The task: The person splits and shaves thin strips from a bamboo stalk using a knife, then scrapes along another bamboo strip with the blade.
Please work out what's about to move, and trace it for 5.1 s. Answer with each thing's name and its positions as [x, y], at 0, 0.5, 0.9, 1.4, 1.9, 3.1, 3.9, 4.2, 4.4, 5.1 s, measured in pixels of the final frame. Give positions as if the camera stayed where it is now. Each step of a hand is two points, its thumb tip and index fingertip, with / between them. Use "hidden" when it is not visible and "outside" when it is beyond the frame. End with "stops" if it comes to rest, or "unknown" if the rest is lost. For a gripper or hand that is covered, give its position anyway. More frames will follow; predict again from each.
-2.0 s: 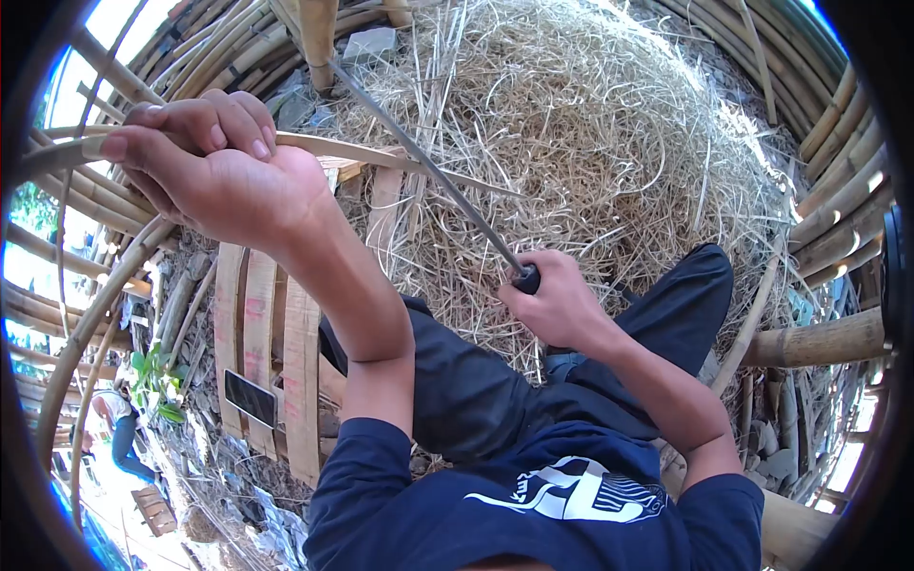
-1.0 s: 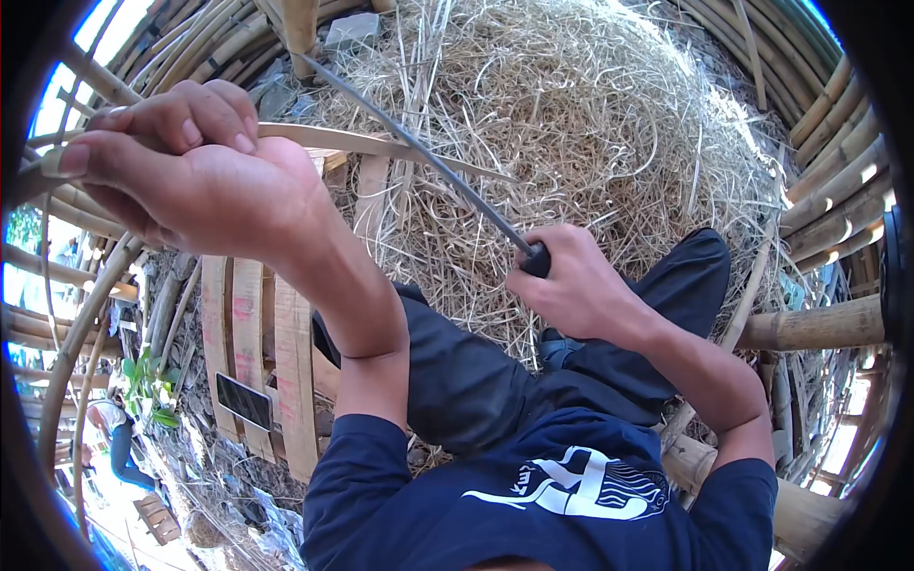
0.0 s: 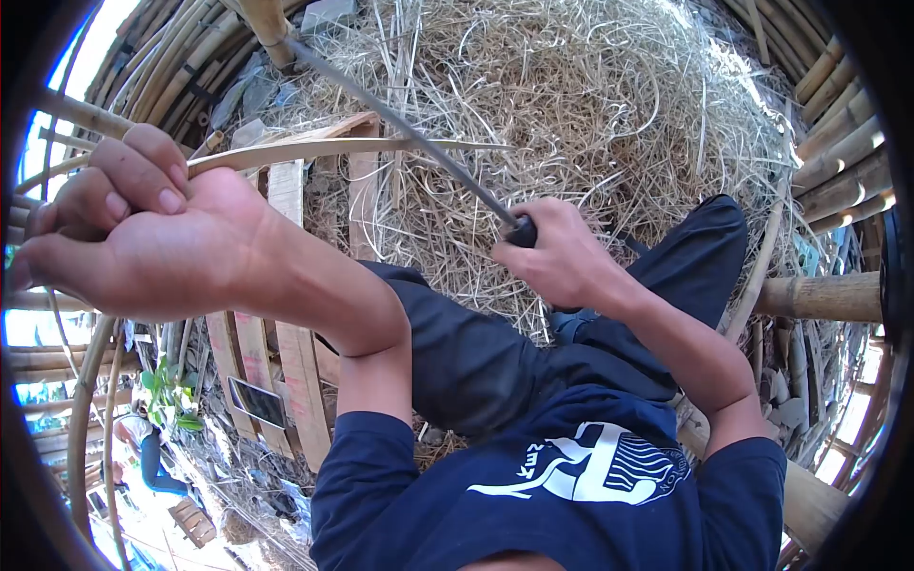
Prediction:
long knife with black handle: [431, 150] [418, 152] [406, 161] [404, 152] [396, 161] [443, 158] [455, 164] [381, 186] [477, 184] [500, 172]
long thin bamboo strip: [260, 154] [260, 157] [245, 166] [239, 161] [239, 163] [268, 168] [269, 186] [285, 198] [272, 198] [284, 203]
right hand: [502, 249]/[519, 253] [492, 256]/[513, 264] [490, 273]/[506, 276] [496, 270]/[517, 269] [491, 276]/[510, 273] [509, 254]/[518, 256] [499, 255]/[508, 258] [483, 261]/[489, 257] [512, 245]/[520, 252] [532, 228]/[543, 235]

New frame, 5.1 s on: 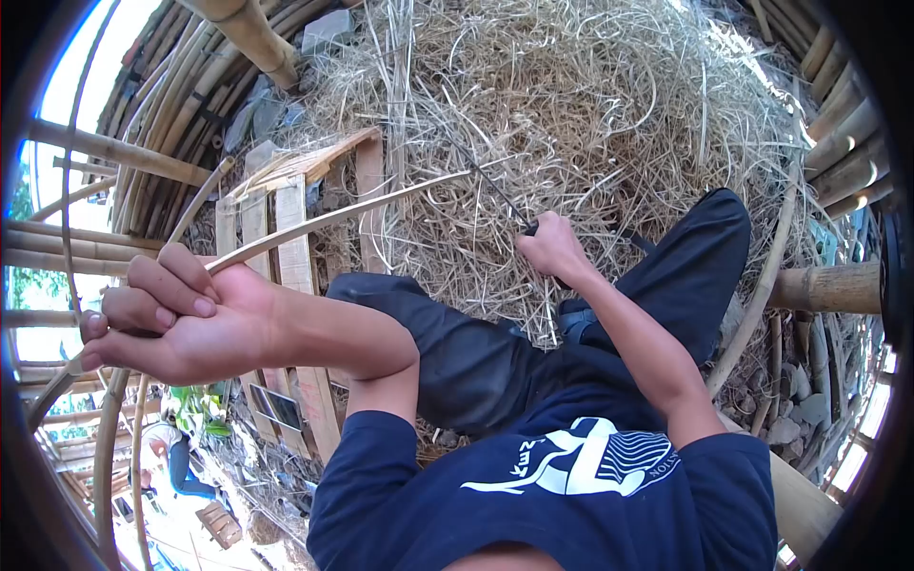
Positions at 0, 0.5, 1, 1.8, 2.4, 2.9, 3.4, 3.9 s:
long knife with black handle: [488, 181] [407, 188] [468, 171] [469, 184] [533, 194] [493, 176] [476, 186] [492, 192]
long thin bamboo strip: [251, 250] [247, 245] [252, 242] [245, 229] [244, 226] [250, 232] [251, 236] [247, 247]
left hand: [83, 357]/[107, 304] [79, 362]/[101, 305] [79, 365]/[106, 315] [73, 339]/[113, 299] [73, 337]/[111, 290] [85, 384]/[114, 301] [84, 386]/[120, 306] [73, 374]/[121, 298]
right hand: [523, 235]/[537, 240] [476, 247]/[486, 246] [500, 224]/[509, 224] [502, 235]/[508, 231] [527, 244]/[531, 249] [530, 250]/[542, 257] [512, 251]/[522, 261] [519, 239]/[528, 242]

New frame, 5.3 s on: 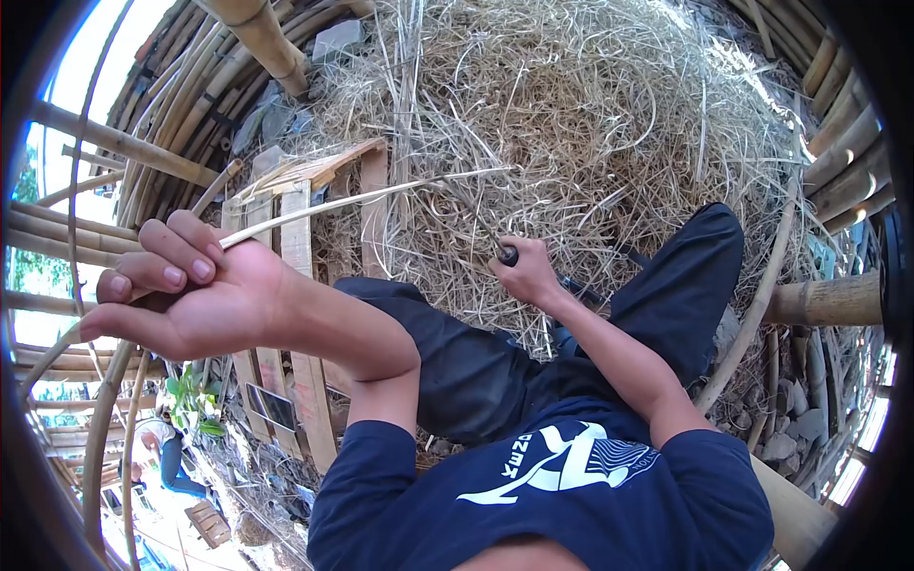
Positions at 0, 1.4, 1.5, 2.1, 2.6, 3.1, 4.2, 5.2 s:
long knife with black handle: [468, 208] [473, 189] [469, 204] [451, 186] [492, 178] [453, 180] [496, 174] [478, 186]
long thin bamboo strip: [260, 228] [245, 223] [249, 221] [250, 218] [252, 215] [247, 209] [243, 215] [253, 206]
left hand: [80, 341]/[134, 283] [88, 315]/[121, 262] [84, 310]/[124, 265] [83, 318]/[124, 266] [90, 329]/[123, 264] [87, 306]/[119, 248] [87, 281]/[128, 249] [84, 285]/[119, 251]
right hand: [497, 259]/[504, 260] [509, 246]/[519, 248] [500, 250]/[508, 250] [497, 255]/[501, 251] [525, 237]/[537, 235] [476, 231]/[481, 193] [519, 226]/[515, 199] [510, 229]/[501, 198]

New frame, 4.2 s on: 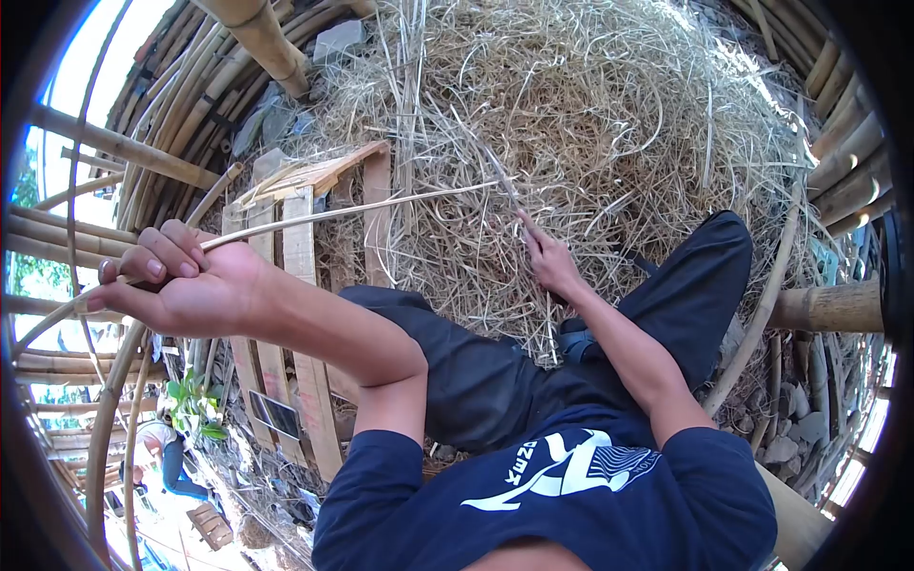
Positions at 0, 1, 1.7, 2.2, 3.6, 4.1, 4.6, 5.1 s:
long knife with black handle: [503, 180] [486, 193] [481, 188] [483, 193] [477, 184] [505, 198] [510, 191] [522, 202]
left hand: [84, 307]/[124, 272] [81, 314]/[115, 277] [83, 338]/[115, 289] [82, 332]/[114, 284] stops
right hand: [526, 233]/[522, 206] [518, 238]/[509, 206] [518, 248]/[508, 219] [514, 244]/[508, 213] [516, 245]/[507, 212] [520, 254]/[528, 216] [533, 254]/[541, 257] [539, 256]/[548, 262]

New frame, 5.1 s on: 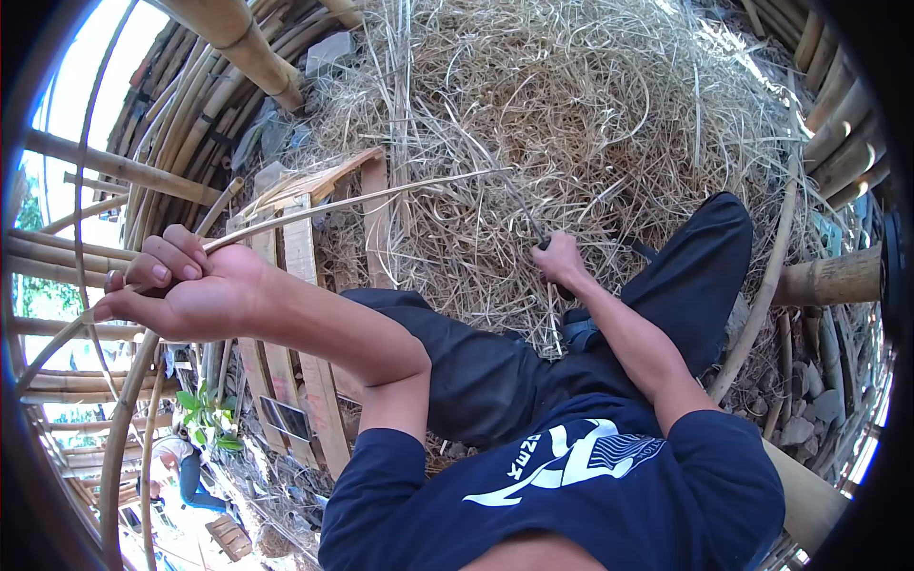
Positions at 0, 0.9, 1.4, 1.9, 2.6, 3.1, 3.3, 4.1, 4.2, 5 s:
long knife with black handle: [514, 196] [482, 198] [463, 192] [338, 223] [354, 217] [346, 205] [340, 185] [317, 214] [331, 206] [381, 193]
long thin bamboo strip: [249, 231] [241, 225] [233, 229] [233, 237] [224, 267] [221, 276] [216, 285] [229, 263] [228, 264] [242, 241]
left hand: [96, 318]/[126, 280] [93, 312]/[122, 273] [97, 332]/[147, 280] [99, 332]/[142, 286] [108, 329]/[150, 275] [109, 327]/[153, 265] [106, 328]/[151, 267] [106, 318]/[155, 271] [103, 320]/[151, 276] [106, 345]/[152, 272]
right hand: [535, 247]/[544, 253] [516, 254]/[526, 251] [500, 264]/[515, 268] [420, 303]/[437, 303] [441, 301]/[463, 303] [432, 304]/[462, 302] [413, 299]/[441, 302] [405, 297]/[430, 293] [420, 295]/[441, 290] [447, 272]/[471, 274]

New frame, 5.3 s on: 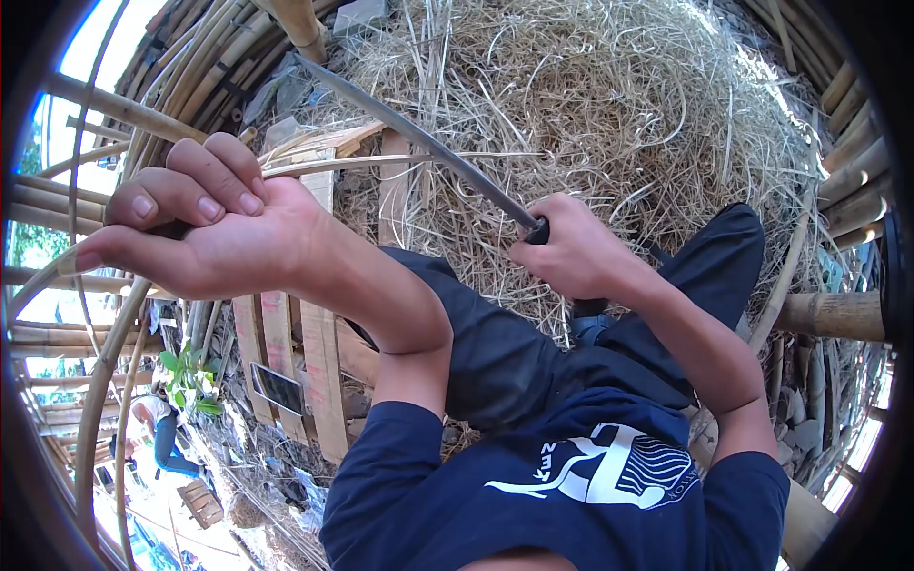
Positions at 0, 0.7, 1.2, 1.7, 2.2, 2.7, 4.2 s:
long knife with black handle: [446, 154] [416, 158] [415, 158] [448, 154] [432, 173] [515, 202] [394, 184]
long thin bamboo strip: [300, 168] [319, 164] [317, 169] [315, 162] [311, 171] [325, 192] [312, 159]
left hand: [83, 300]/[160, 203] [82, 326]/[169, 211] [89, 335]/[164, 217] [87, 333]/[160, 212] [87, 337]/[160, 214] [76, 322]/[182, 242] [74, 287]/[164, 200]
right hand: [515, 247]/[537, 257] [506, 250]/[536, 255] [502, 246]/[516, 244] [526, 247]/[544, 255] [531, 267]/[541, 270] [576, 282]/[584, 287] [506, 265]/[514, 262]

